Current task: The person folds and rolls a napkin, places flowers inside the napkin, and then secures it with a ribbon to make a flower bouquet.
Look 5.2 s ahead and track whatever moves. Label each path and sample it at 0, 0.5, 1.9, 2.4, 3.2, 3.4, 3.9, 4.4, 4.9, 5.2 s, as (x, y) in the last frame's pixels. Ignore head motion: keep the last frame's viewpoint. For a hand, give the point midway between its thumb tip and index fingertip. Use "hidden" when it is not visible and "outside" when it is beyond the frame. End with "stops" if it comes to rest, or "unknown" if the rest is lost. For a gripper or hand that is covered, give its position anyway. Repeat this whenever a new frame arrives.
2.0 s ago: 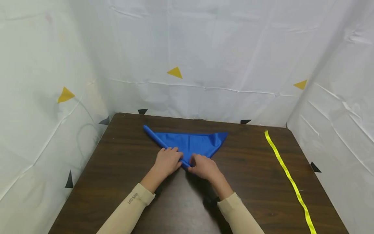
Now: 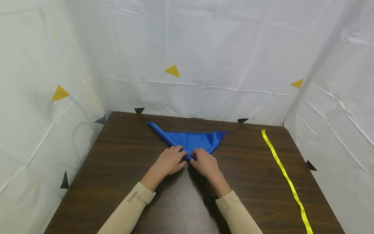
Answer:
left hand: (189, 156) (190, 156) (191, 154) (190, 155) (192, 153) (192, 153) (195, 152) stops
right hand: (193, 157) (192, 157) (195, 158) (197, 159) (198, 158) (198, 159) (200, 156) stops

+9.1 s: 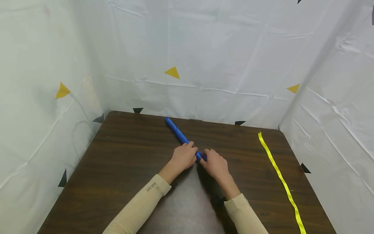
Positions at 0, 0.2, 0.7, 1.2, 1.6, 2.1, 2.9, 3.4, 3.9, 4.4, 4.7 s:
blue cloth napkin: (189, 146) (190, 146) (190, 144) (191, 144) (192, 144) (194, 144) (195, 146) (196, 146) (196, 148) (195, 152) (196, 155)
right hand: (201, 156) (200, 156) (200, 158) (204, 159) (203, 158) (203, 159) (206, 162) (204, 162) (203, 165) (201, 169) (201, 173)

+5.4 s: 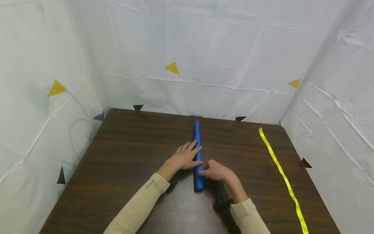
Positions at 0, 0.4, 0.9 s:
right hand: (202, 173) (204, 167) (215, 162)

